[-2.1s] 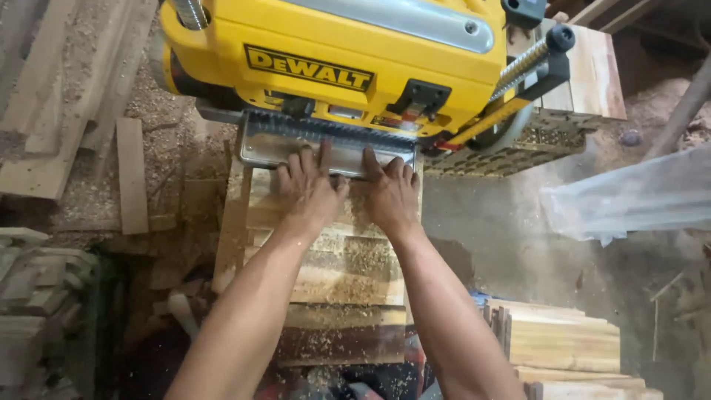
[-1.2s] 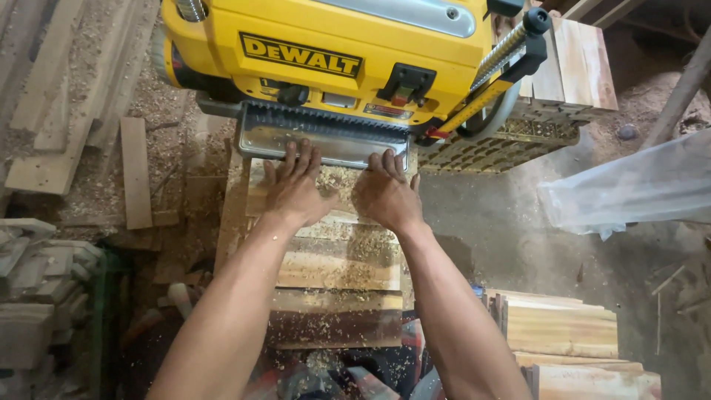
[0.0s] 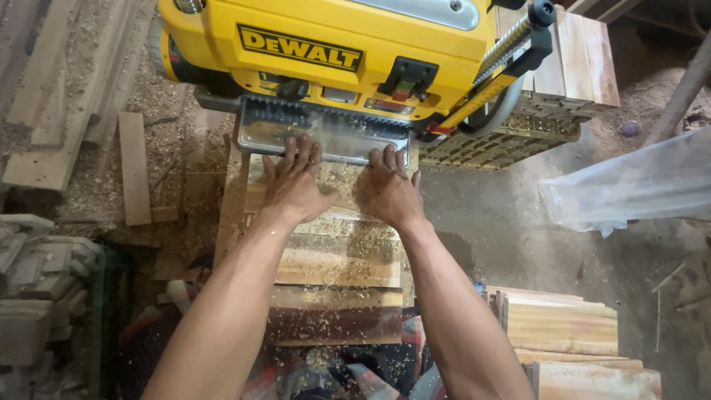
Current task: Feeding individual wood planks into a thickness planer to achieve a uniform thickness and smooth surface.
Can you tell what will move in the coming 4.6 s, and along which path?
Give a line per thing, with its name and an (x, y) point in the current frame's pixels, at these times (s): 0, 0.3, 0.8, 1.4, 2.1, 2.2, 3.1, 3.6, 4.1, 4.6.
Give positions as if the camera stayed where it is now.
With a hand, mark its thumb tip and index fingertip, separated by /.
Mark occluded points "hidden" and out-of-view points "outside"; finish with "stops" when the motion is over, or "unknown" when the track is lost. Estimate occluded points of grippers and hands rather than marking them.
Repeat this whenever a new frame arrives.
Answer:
left hand: (341, 190)/(317, 147) (332, 192)/(316, 147) (344, 159)/(338, 135) (297, 163)/(265, 131) (402, 247)/(395, 249) (388, 248)/(394, 239) outside outside outside outside
right hand: (361, 180)/(369, 154) (361, 181)/(368, 155) (366, 186)/(371, 154) (362, 157)/(373, 134) (445, 213)/(440, 230) (455, 241)/(465, 239) outside outside outside outside

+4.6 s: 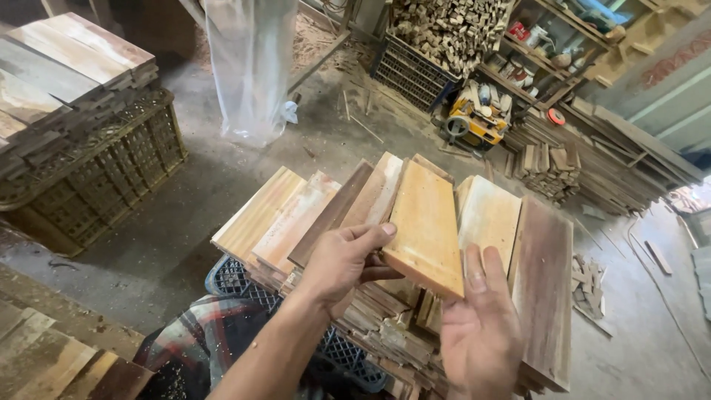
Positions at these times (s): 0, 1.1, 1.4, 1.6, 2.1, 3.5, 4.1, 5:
wide orange-tan wood plank: (424, 228) (398, 244) (362, 255) (347, 251) (289, 300) (104, 366) outside outside
dark bark strip: hidden (327, 216) (289, 230) hidden hidden hidden hidden hidden
left hand: (394, 231)/(400, 240) (284, 230)/(287, 241) (241, 238)/(248, 254) (270, 263)/(270, 241) (224, 269)/(239, 291) outside outside outside
right hand: (474, 281)/(488, 257) (425, 303)/(417, 266) (388, 314)/(379, 276) (359, 315)/(357, 274) (300, 334)/(287, 316) outside/(112, 374) outside/(42, 395) outside

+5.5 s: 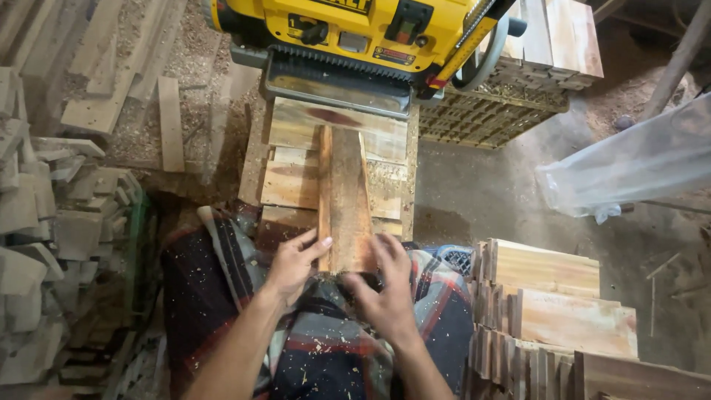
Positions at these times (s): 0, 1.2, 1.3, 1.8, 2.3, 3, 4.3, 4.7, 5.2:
wide orange-tan wood plank: (345, 200) (375, 181) (368, 177) (373, 205) (369, 207) (378, 213) (368, 167) (364, 145) (359, 100)
thin wood splinter: hidden hidden hidden (410, 180) (434, 191) (437, 183) hidden hidden hidden
left hand: (327, 245)/(324, 228) (367, 210)/(357, 215) (358, 208)/(347, 211) (341, 222)/(320, 190) (393, 229)/(367, 188) (389, 226)/(363, 195) (367, 162)/(356, 152) (347, 231)/(331, 186) (342, 146)/(338, 132)
right hand: (346, 275)/(368, 234) (391, 200)/(389, 200) (386, 198)/(387, 199) (429, 175)/(427, 176) (459, 198)/(463, 207) (490, 206)/(528, 201) (367, 229)/(389, 200) (361, 224)/(388, 183) (364, 155)/(375, 137)

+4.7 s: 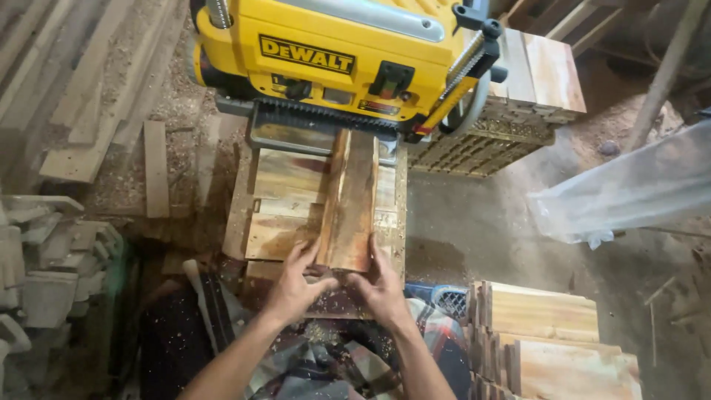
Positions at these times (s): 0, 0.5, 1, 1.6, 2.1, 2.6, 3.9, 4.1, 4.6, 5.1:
wide orange-tan wood plank: (350, 200) (344, 150) (348, 141) (347, 133) (351, 123) hidden hidden hidden hidden hidden
left hand: (335, 288)/(317, 240) (329, 195)/(325, 180) (340, 173)/(321, 144) (337, 158)/(317, 144) (337, 139)/(320, 141) (352, 168)/(328, 141) (346, 178)/(326, 142) stops
right hand: (349, 280)/(376, 236) (351, 203)/(363, 184) (348, 183)/(377, 150) (358, 165)/(380, 159) (366, 147)/(393, 154) (367, 150)/(377, 151) (359, 180)/(374, 152) stops

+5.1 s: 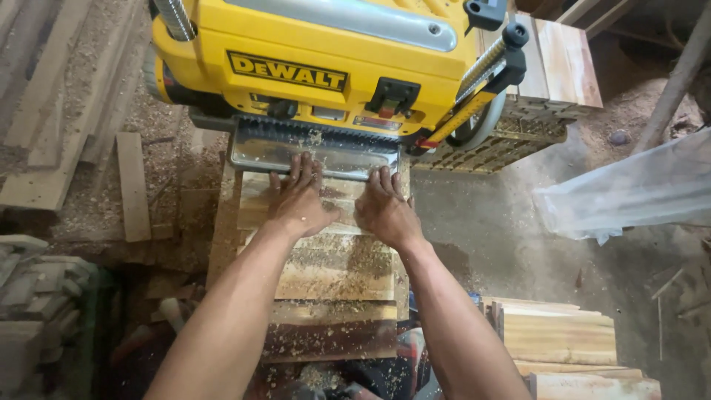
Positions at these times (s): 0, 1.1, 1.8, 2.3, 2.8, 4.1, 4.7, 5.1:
narrow pale wood plank: hidden hidden outside outside outside (365, 265) (356, 183) (357, 169)
left hand: (341, 210)/(317, 166) (233, 182)/(231, 175) (507, 357)/(506, 334) outside outside (353, 316)/(332, 279) (345, 225)/(338, 206) (348, 197)/(330, 170)
right hand: (355, 202)/(371, 172) (360, 205)/(370, 174) (500, 366)/(512, 349) outside outside (362, 323)/(377, 293) (362, 219)/(361, 206) (364, 197)/(371, 181)

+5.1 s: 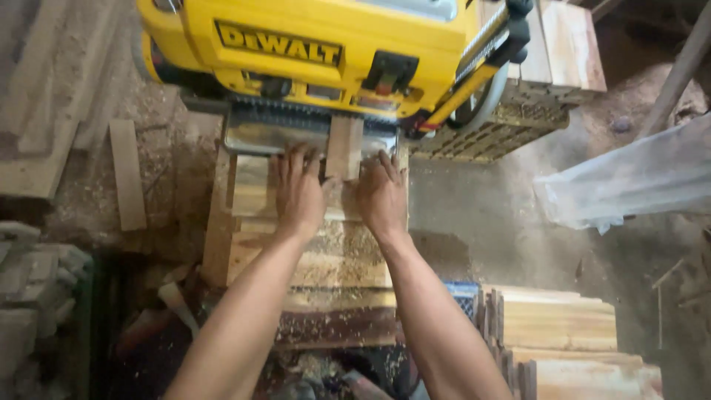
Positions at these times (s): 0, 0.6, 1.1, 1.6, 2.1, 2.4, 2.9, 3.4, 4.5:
narrow pale wood plank: (344, 148) (362, 126) (362, 126) (362, 126) hidden hidden hidden hidden hidden
left hand: (339, 180)/(320, 152) (336, 171)/(316, 147) (348, 197)/(315, 154) (351, 200)/(318, 158) (352, 201)/(316, 158) (345, 201)/(316, 158) (351, 193)/(318, 158) (358, 194)/(320, 158) (354, 203)/(319, 160)
right hand: (356, 180)/(363, 164) (364, 169)/(375, 155) (353, 186)/(373, 155) (380, 161)/(387, 142) (359, 143)/(368, 131) (353, 171)/(362, 149) (350, 198)/(368, 159) (353, 188)/(365, 159) (364, 214)/(368, 183)

